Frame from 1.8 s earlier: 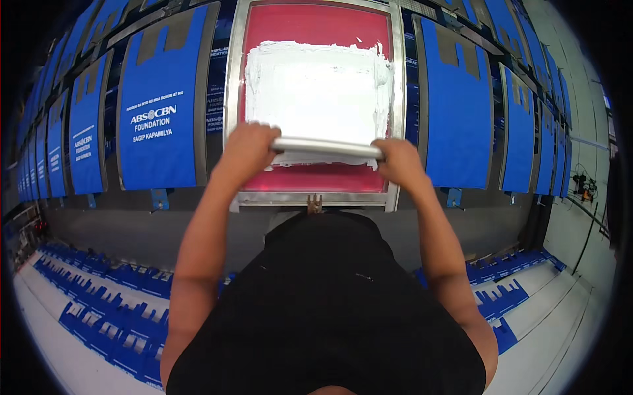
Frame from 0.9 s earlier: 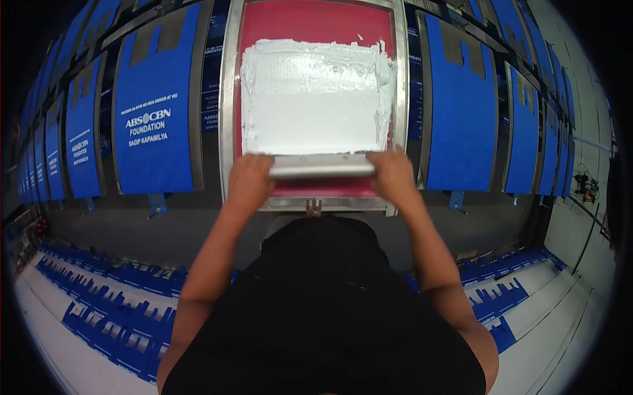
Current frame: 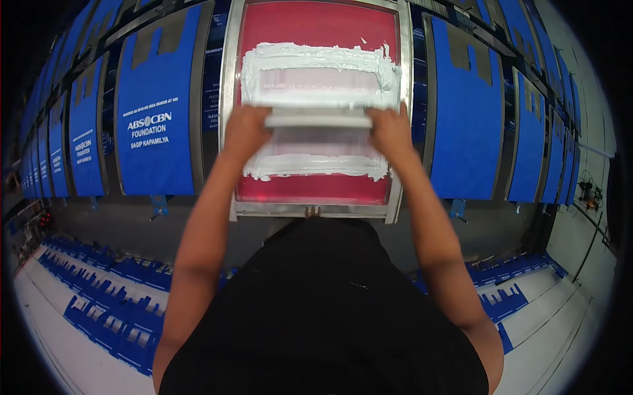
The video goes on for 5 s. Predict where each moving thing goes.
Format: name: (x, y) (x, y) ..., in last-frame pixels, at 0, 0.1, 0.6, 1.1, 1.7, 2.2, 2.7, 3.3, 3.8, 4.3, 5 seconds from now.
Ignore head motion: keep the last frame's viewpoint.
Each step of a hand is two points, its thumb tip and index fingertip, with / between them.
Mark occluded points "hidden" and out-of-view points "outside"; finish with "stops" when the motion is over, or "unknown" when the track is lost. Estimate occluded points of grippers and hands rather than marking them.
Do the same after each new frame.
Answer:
metal-handled squeegee: (318, 118) (318, 81) (319, 133) (320, 180) (307, 40) (301, 40) (326, 184) (324, 132) (408, 146) (469, 154) (466, 148)
aluminium printing screen with red mesh: (318, 102) (318, 102) (318, 102) (318, 102) (318, 102) (313, 101) (321, 105) (323, 106) (395, 113) (464, 132) (463, 134)
left hand: (267, 127)/(268, 114) (272, 91)/(268, 80) (265, 139)/(268, 124) (263, 181)/(270, 164) (259, 60)/(243, 45) (315, 223)/(314, 233) (321, 221)/(320, 232) (235, 170)/(230, 168) (295, 166)/(285, 156) (402, 165)/(390, 154) (393, 152)/(380, 145)
right hand: (379, 129)/(368, 113) (378, 93)/(368, 78) (377, 143)/(368, 127) (380, 179)/(369, 165) (388, 51)/(371, 36) (356, 46)/(342, 30) (359, 189)/(348, 172) (379, 143)/(381, 132) (460, 161)/(459, 148) (503, 165)/(501, 154) (500, 160)/(497, 149)

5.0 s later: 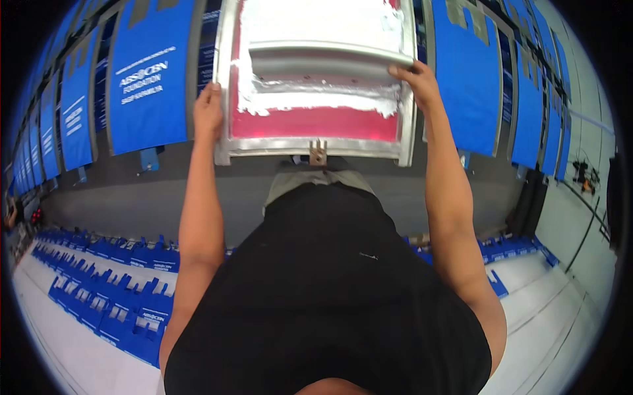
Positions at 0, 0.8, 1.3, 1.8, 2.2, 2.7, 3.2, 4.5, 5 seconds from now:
metal-handled squeegee: (329, 64) (322, 101) (317, 23) (325, 100) (322, 13) (319, 55) (319, 108) outside (308, 2)
left hand: (216, 85)/(215, 83) (263, 107)/(254, 86) (265, 37)/(271, 23) (266, 114)/(271, 98) (273, 24)/(268, 16) (264, 62)/(269, 48) (261, 108)/(269, 94) (295, 137)/(284, 148) (324, 164)/(322, 180)
right hand: (391, 70)/(392, 62) (394, 114)/(389, 101) (376, 38)/(367, 28) (387, 115)/(375, 99) (378, 31)/(369, 22) (379, 67)/(368, 52) (382, 116)/(369, 97) outside (361, 12)/outside

